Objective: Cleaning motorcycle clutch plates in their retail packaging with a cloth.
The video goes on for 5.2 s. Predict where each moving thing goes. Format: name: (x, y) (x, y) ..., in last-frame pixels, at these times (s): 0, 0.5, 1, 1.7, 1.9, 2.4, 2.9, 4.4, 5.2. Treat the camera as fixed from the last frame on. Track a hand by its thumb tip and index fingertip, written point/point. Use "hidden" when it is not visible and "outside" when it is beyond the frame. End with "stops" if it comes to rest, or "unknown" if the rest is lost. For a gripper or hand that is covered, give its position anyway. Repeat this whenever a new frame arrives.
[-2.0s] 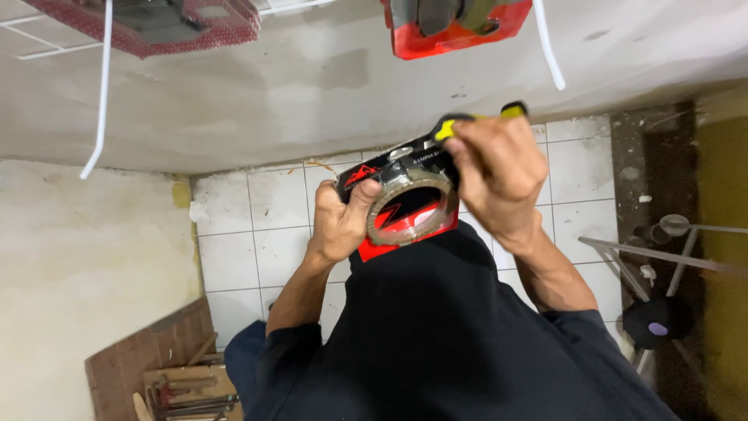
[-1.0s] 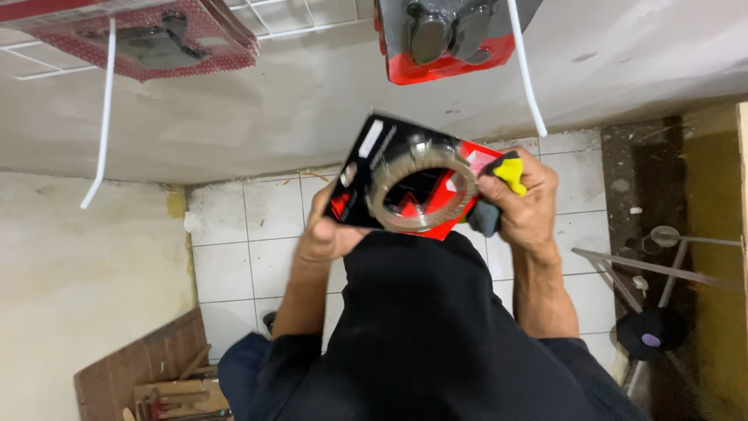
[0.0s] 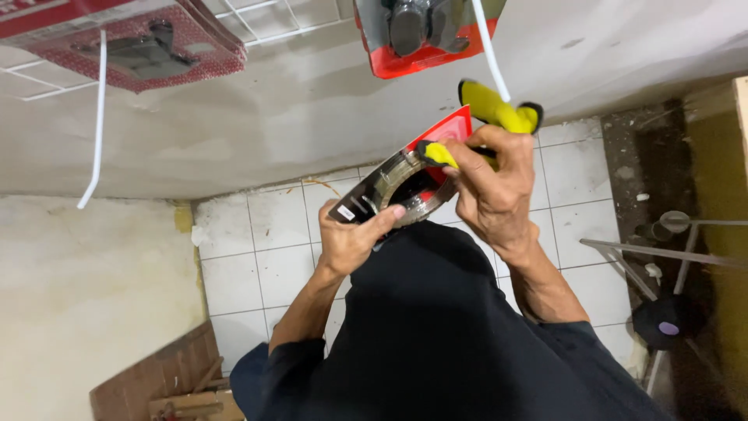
clutch plates in red and black package: (407, 181) (414, 180) (418, 183) (412, 181) (414, 183) (407, 183) (414, 189) (425, 222) (396, 199)
yellow and grey cloth: (491, 117) (461, 130) (453, 134) (487, 142) (461, 155) (477, 151) (444, 157) (450, 180) (471, 187)
left hand: (403, 208)/(387, 217) (411, 206)/(393, 216) (419, 210)/(401, 218) (409, 205)/(403, 189) (410, 205)/(402, 182) (413, 204)/(407, 180) (410, 212)/(400, 208) (410, 230)/(395, 233) (387, 213)/(371, 200)
right hand: (437, 167)/(435, 142) (459, 140)/(455, 143) (452, 144)/(450, 152) (454, 156)/(463, 161) (445, 164)/(455, 154) (420, 183)/(420, 178) (461, 144)/(449, 150) (433, 193)/(433, 186) (451, 179)/(457, 178)

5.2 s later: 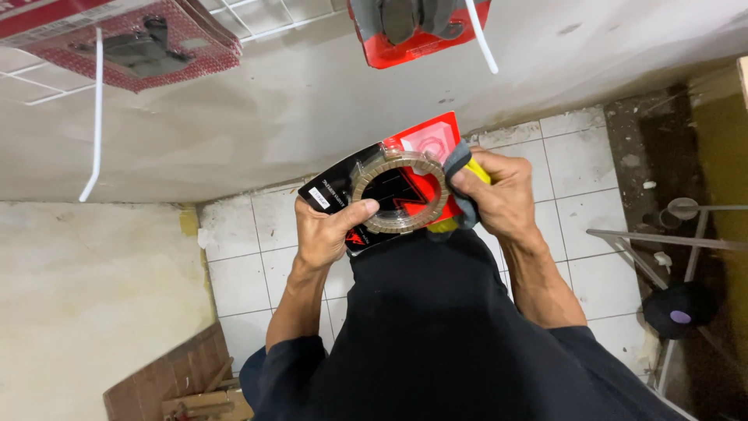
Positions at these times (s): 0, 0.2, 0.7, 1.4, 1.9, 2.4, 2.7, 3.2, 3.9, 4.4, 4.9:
clutch plates in red and black package: (392, 189) (395, 187) (393, 190) (390, 173) (397, 178) (399, 182) (401, 184) (404, 182) (396, 183) (401, 181) (397, 176)
yellow and grey cloth: (467, 175) (465, 152) (466, 158) (478, 153) (505, 119) (445, 153) (474, 124) (450, 148) (495, 135) (442, 145) (487, 123)
left hand: (382, 204)/(366, 192) (380, 208)/(366, 192) (379, 208)/(364, 202) (384, 195)/(368, 207) (398, 202)/(385, 209) (404, 203)/(392, 204) (402, 204)/(393, 199) (404, 208)/(394, 200) (407, 204)/(398, 207) (399, 204)/(385, 217) (396, 200)/(390, 212)
right hand: (446, 168)/(453, 167) (446, 151)/(453, 162) (449, 160)/(454, 160) (465, 142)/(464, 127) (438, 151)/(438, 149) (424, 172)/(429, 149) (423, 170)/(435, 158) (427, 171)/(429, 160) (417, 182)/(402, 176) (422, 162)/(426, 146) (426, 148)/(425, 152)

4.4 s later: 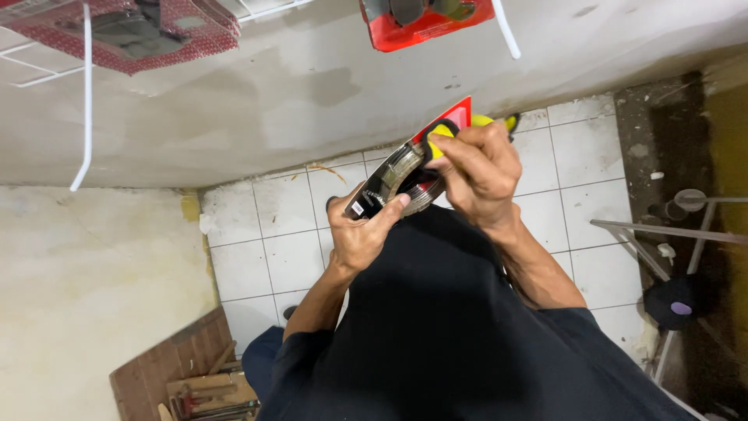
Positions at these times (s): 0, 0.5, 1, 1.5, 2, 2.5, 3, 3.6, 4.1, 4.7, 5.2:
clutch plates in red and black package: (407, 173) (403, 168) (406, 156) (393, 152) (400, 161) (418, 175) (421, 186) (420, 162) (413, 163) (408, 161) (412, 154)
yellow and grey cloth: (450, 136) (498, 113) (476, 161) (489, 155) (450, 132) (489, 112) (446, 145) (496, 120) (496, 141) (489, 135) (478, 151)
left hand: (405, 197)/(391, 210) (402, 192)/(395, 205) (403, 194)/(394, 189) (389, 181)/(379, 169) (413, 194)/(390, 172) (406, 231)/(420, 159) (425, 223)/(429, 185) (429, 208)/(421, 169) (422, 202)/(410, 164) (419, 208)/(404, 165) (422, 213)/(408, 169)
right hand: (429, 153)/(433, 137) (434, 139)/(432, 144) (414, 185)/(400, 190) (424, 171)/(420, 167) (434, 133)/(442, 115) (445, 142)/(453, 124) (442, 146)/(442, 150) (441, 141)/(441, 140) (444, 149)/(424, 135) (429, 156)/(418, 154) (424, 179)/(407, 170)

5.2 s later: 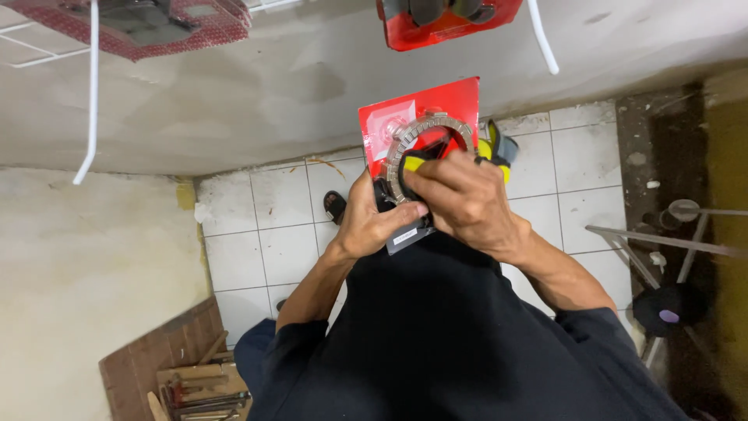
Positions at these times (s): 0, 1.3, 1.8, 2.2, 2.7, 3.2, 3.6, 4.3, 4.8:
clutch plates in red and black package: (421, 152) (424, 183) (418, 178) (423, 150) (426, 182) (431, 172) (416, 166) (412, 162) (407, 163)
yellow and grey cloth: (489, 152) (492, 112) (489, 121) (422, 183) (463, 137) (491, 163) (511, 160) (449, 158) (488, 132)
left hand: (428, 212)/(416, 167) (425, 219)/(422, 187) (428, 223)/(425, 190) (426, 223)/(428, 189) (428, 218)/(421, 184) (426, 223)/(422, 175) (419, 209)/(407, 167) (414, 206)/(401, 160) (418, 208)/(403, 160)
right hand: (432, 177)/(415, 168) (437, 146)/(441, 140) (432, 160)/(421, 164) (407, 179)/(419, 172) (443, 136)/(459, 141) (437, 202)/(426, 207) (442, 182)/(443, 189) (434, 170)/(421, 163) (450, 158)/(429, 148)

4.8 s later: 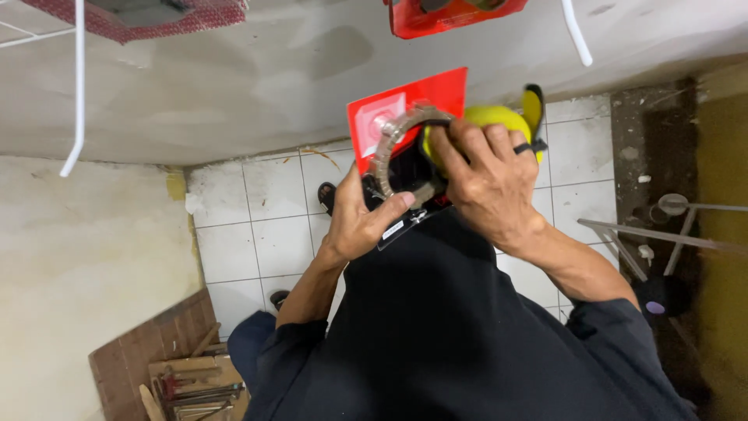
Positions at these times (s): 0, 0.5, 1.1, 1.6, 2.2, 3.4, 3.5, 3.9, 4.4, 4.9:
clutch plates in red and black package: (409, 154) (412, 142) (413, 143) (414, 149) (415, 146) (422, 159) (422, 159) (424, 164) (412, 165) (412, 174)
yellow and grey cloth: (493, 124) (451, 148) (474, 139) (440, 152) (435, 161) (478, 137) (476, 136) (465, 142) (483, 128) (440, 160)
left hand: (420, 201)/(405, 152) (416, 200)/(403, 156) (418, 200)/(405, 153) (421, 200)/(408, 151) (423, 200)/(411, 152) (436, 220)/(415, 150) (437, 223)/(420, 149) (427, 196)/(422, 166) (418, 197)/(409, 203) (416, 199)/(411, 198)
right hand: (454, 150)/(432, 139) (428, 166)/(410, 161) (426, 163)/(415, 162) (432, 153)/(423, 155) (435, 162)/(423, 160) (457, 142)/(476, 107) (453, 141)/(470, 112) (458, 136)/(458, 129) (426, 156)/(425, 160) (441, 146)/(429, 152)

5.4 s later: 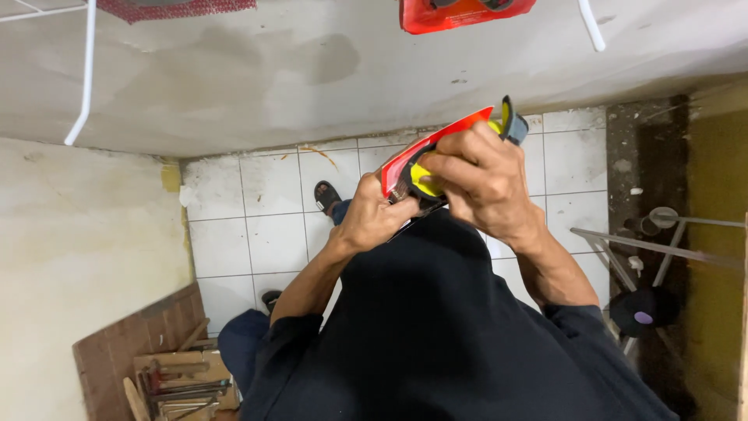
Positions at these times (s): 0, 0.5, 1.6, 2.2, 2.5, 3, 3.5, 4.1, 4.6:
clutch plates in red and black package: (411, 164) (420, 170) (427, 165) (418, 180) (410, 140) (406, 145) (406, 150) (415, 180) (416, 207)
yellow and grey cloth: (432, 173) (448, 154) (458, 134) (439, 138) (497, 130) (499, 142) (451, 143) (474, 121) (432, 158)
left hand: (416, 198)/(422, 192) (410, 200)/(418, 183) (427, 194)/(422, 175) (417, 189)/(418, 156) (409, 174)/(410, 144) (399, 166)/(400, 141) (401, 173)/(399, 146) (400, 185)/(409, 161) (410, 205)/(416, 194)
right hand: (428, 162)/(429, 163) (439, 152)/(437, 148) (450, 135)/(450, 134) (438, 139)/(438, 133) (417, 156)/(415, 152) (424, 149)/(416, 143) (441, 139)/(435, 129) (476, 115)/(469, 109) (427, 150)/(436, 149)

